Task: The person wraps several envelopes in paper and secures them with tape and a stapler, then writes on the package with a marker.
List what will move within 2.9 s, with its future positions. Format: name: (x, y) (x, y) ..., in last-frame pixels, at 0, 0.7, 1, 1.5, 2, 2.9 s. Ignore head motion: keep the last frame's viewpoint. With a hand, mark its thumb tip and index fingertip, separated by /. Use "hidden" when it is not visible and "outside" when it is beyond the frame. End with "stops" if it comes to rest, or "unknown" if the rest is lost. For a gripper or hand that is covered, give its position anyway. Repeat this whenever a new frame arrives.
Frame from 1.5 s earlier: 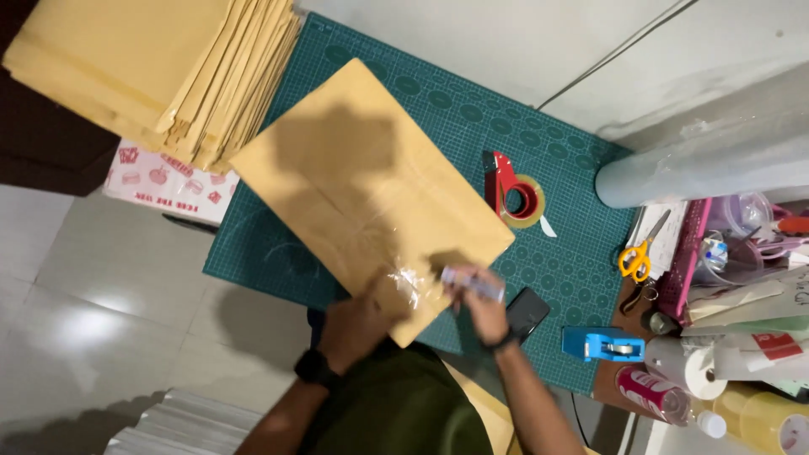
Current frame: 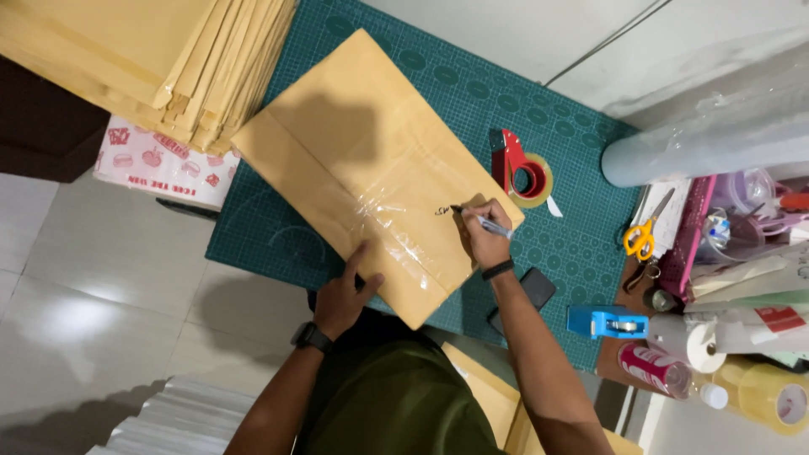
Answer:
marker pen: (485, 224) (482, 239) (479, 243) (481, 242) (491, 242) (478, 309)
left hand: (382, 280)/(365, 243) (382, 278)/(364, 243) (382, 278)/(365, 242) (382, 278)/(365, 241) (381, 280)/(364, 245) (344, 301)/(381, 250)
right hand: (467, 209)/(471, 212) (461, 227)/(467, 230) (457, 232)/(462, 236) (461, 228)/(466, 234) (473, 227)/(476, 233) (451, 304)/(453, 297)

